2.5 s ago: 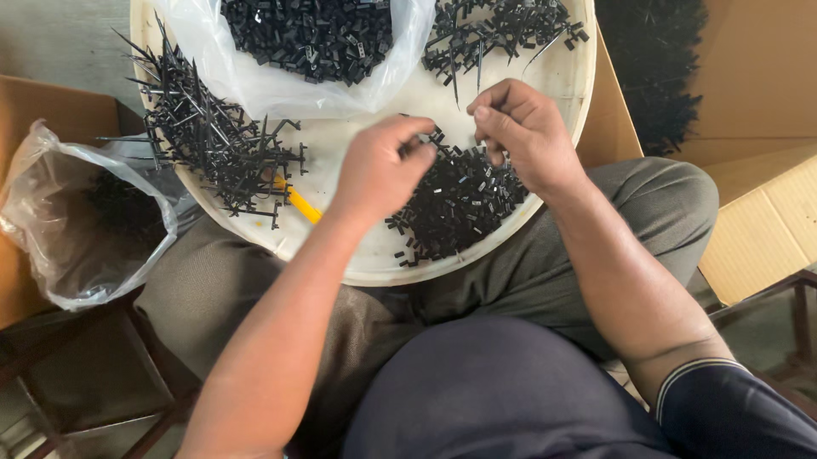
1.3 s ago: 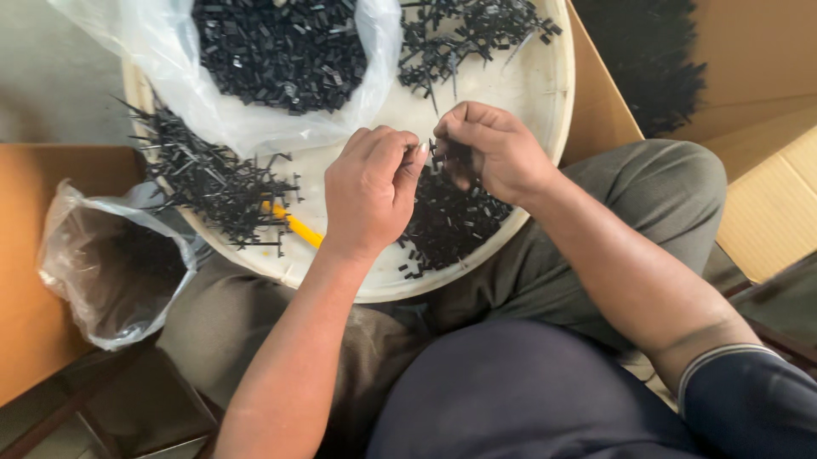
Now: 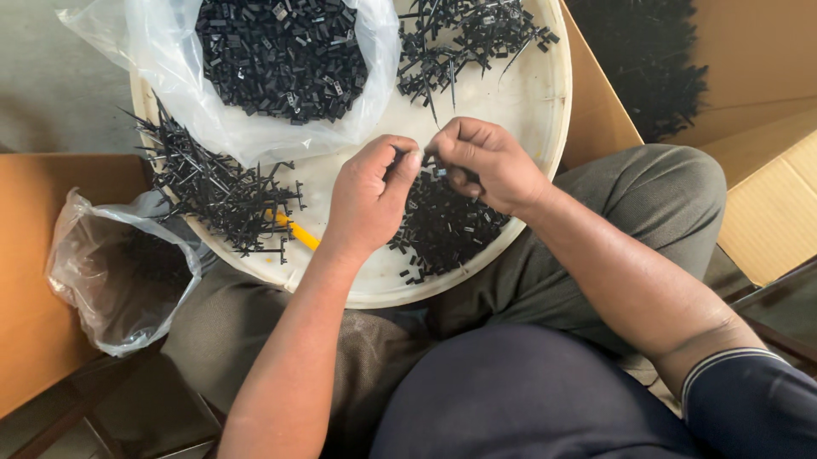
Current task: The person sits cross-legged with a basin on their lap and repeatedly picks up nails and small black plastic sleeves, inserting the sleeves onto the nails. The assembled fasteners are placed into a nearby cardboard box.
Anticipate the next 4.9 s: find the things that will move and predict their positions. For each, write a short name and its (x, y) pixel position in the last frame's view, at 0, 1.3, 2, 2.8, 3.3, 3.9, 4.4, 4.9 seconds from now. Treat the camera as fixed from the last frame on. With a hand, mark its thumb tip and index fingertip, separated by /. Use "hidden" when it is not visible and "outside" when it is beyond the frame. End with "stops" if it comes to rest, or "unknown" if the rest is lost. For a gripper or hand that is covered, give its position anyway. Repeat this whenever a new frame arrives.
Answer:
bunch of black nails: (396, 163) (414, 169) (335, 83) (430, 120) (390, 115) (435, 157) (384, 125) (360, 114)
left hand: (418, 153)/(414, 151) (421, 163)/(406, 176) (349, 59)/(361, 56) (429, 133)/(441, 123) (403, 112)/(401, 108) (455, 128)/(448, 122) (398, 111)/(397, 115) (365, 117)/(371, 118)
right hand: (446, 140)/(442, 152) (433, 185)/(449, 185) (481, 63)/(494, 80) (447, 121)/(461, 129) (435, 114)/(433, 107) (501, 74)/(494, 101) (427, 130)/(440, 124) (429, 108)/(417, 111)

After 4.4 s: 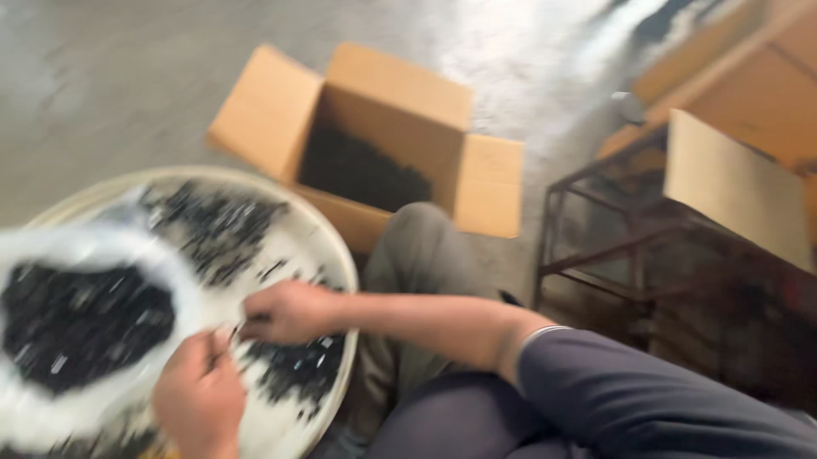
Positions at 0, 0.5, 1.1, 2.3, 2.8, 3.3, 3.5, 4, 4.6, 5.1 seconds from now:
bunch of black nails: (220, 349) (202, 353) (243, 339) (232, 359) (255, 333) (176, 351) (174, 361) (217, 340) (234, 330) (230, 333)
left hand: (225, 333)/(226, 335) (208, 351)/(215, 347) (249, 326)/(249, 331) (244, 350)/(238, 350) (254, 330)/(249, 336) (144, 341)/(173, 334) (151, 342)/(165, 335) (238, 320)/(248, 327) (249, 320)/(252, 318) (245, 321)/(248, 318)
right hand: (257, 328)/(267, 314) (252, 310)/(245, 319) (265, 297)/(276, 300) (263, 309)/(267, 326) (274, 317)/(291, 316) (297, 264)/(296, 266) (303, 248)/(303, 244) (287, 303)/(287, 293) (281, 324)/(276, 309) (271, 303)/(275, 298)

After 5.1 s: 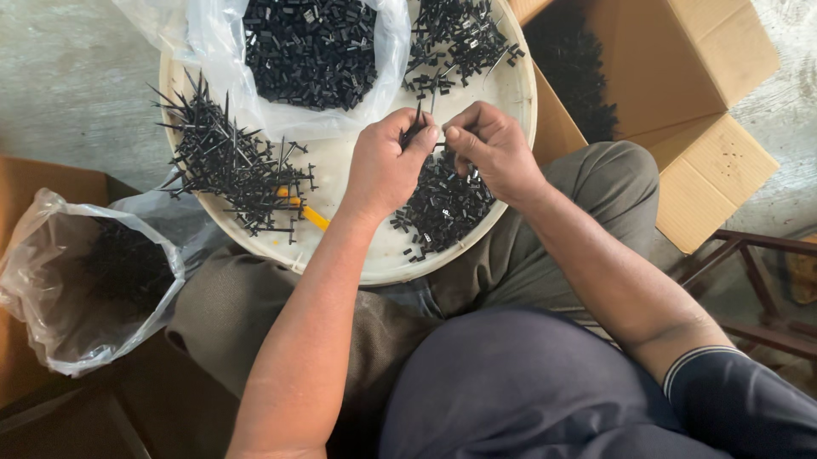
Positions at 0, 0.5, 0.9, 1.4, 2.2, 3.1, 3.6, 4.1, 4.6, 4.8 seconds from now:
bunch of black nails: (412, 130) (414, 134) (413, 133) (399, 132) (428, 148) (383, 129) (398, 139) (423, 151) (426, 157) (396, 147)
left hand: (435, 128)/(431, 129) (435, 128)/(429, 128) (421, 122)/(415, 128) (414, 126)/(405, 143) (432, 139)/(418, 143) (403, 116)/(407, 128) (418, 137)/(423, 138) (438, 148)/(434, 144) (433, 150)/(430, 145) (400, 137)/(394, 151)
right hand: (454, 131)/(453, 131) (469, 121)/(464, 128) (433, 148)/(444, 149) (431, 160)/(444, 158) (435, 147)/(443, 158) (457, 148)/(456, 141) (483, 118)/(463, 134) (448, 135)/(451, 149) (436, 155)/(439, 170) (423, 191)/(435, 190)

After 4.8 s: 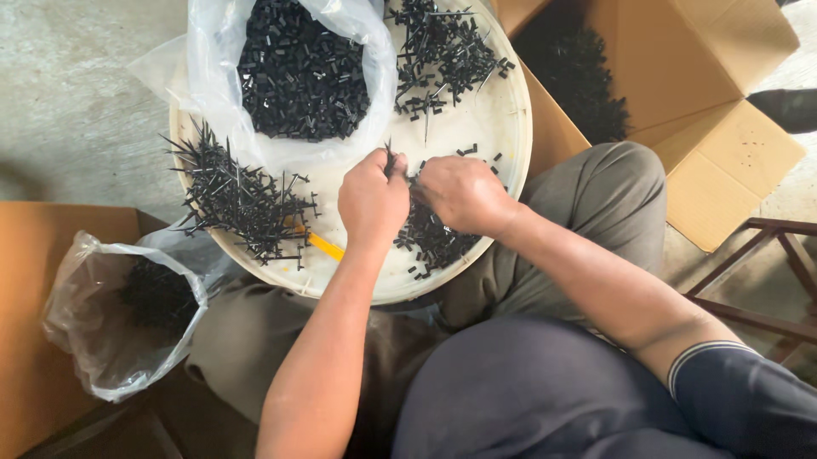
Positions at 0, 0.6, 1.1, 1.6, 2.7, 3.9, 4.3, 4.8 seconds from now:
bunch of black nails: (389, 162) (326, 141) (393, 164) (388, 177) (396, 182) (403, 180) stops
left hand: (393, 152)/(389, 166) (321, 126)/(327, 126) (405, 163)/(394, 142) (404, 178)/(401, 162) (416, 172)/(415, 172) (418, 158)/(413, 153) (419, 159)/(413, 153) (427, 164)/(419, 159)
right hand: (420, 202)/(432, 200) (443, 163)/(437, 136) (431, 182)/(429, 134) (428, 218)/(422, 166) (440, 154)/(439, 157) (444, 159)/(447, 152) (448, 151)/(451, 148) (456, 140)/(456, 142)

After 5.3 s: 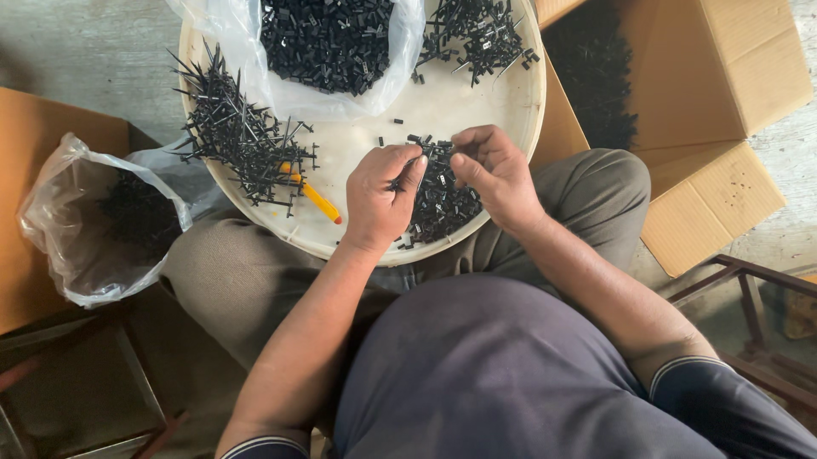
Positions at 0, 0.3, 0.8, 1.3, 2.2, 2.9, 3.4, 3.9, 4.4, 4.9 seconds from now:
bunch of black nails: (400, 180) (403, 186) (420, 196) (419, 202) (399, 175) (382, 198) (403, 195) (409, 199) (395, 190) (424, 216)
black nail with sleeves: hidden hidden (442, 155) (444, 158) (472, 132) hidden hidden hidden hidden hidden
left hand: (423, 161)/(418, 153) (425, 161)/(421, 153) (425, 185)/(438, 163) (425, 174)/(431, 155) (421, 157)/(415, 153) (400, 189)/(397, 185) (413, 188)/(408, 185) (420, 193)/(412, 203) (412, 181)/(413, 196) (441, 214)/(438, 212)
right hand: (458, 158)/(457, 143) (455, 166)/(464, 154) (459, 161)/(468, 154) (457, 164)/(469, 160) (484, 137)/(491, 128) (420, 193)/(423, 193) (437, 185)/(431, 190) (436, 217)/(445, 213) (448, 195)/(451, 200) (451, 188)/(442, 193)

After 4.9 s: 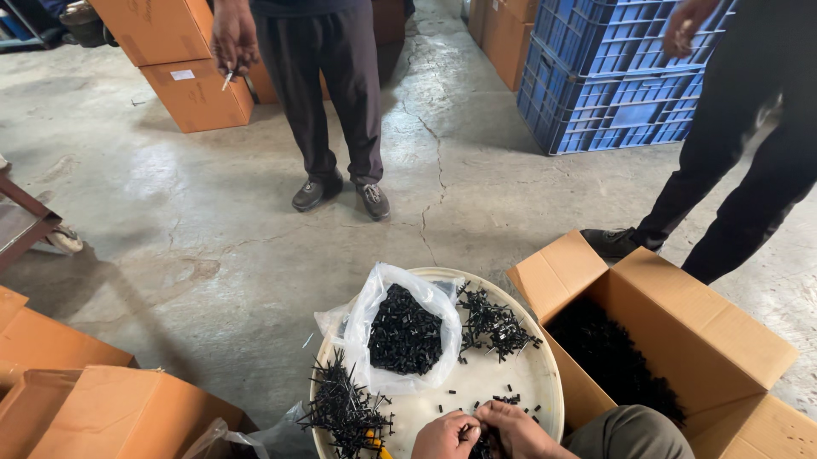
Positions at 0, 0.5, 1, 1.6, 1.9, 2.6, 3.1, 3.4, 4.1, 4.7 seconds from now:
bunch of black nails: (463, 433) (461, 406) (454, 386) (451, 382) (447, 381) (366, 390) hidden hidden hidden hidden
left hand: (477, 431)/(476, 429) (471, 407)/(466, 403) (464, 375)/(460, 373) (454, 372)/(452, 370) (455, 367)/(450, 373) (379, 378)/(375, 376) (360, 393)/(319, 365) (366, 385)/(319, 360) (457, 397)/(454, 396) (451, 393)/(448, 393)
right hand: (484, 407)/(478, 413) (480, 394)/(479, 401) (475, 368)/(475, 372) (488, 365)/(484, 372) (457, 383)/(463, 387) (509, 382)/(505, 380) (492, 356)/(494, 352) (484, 366)/(490, 360) (470, 402)/(471, 394) (481, 384)/(476, 389)

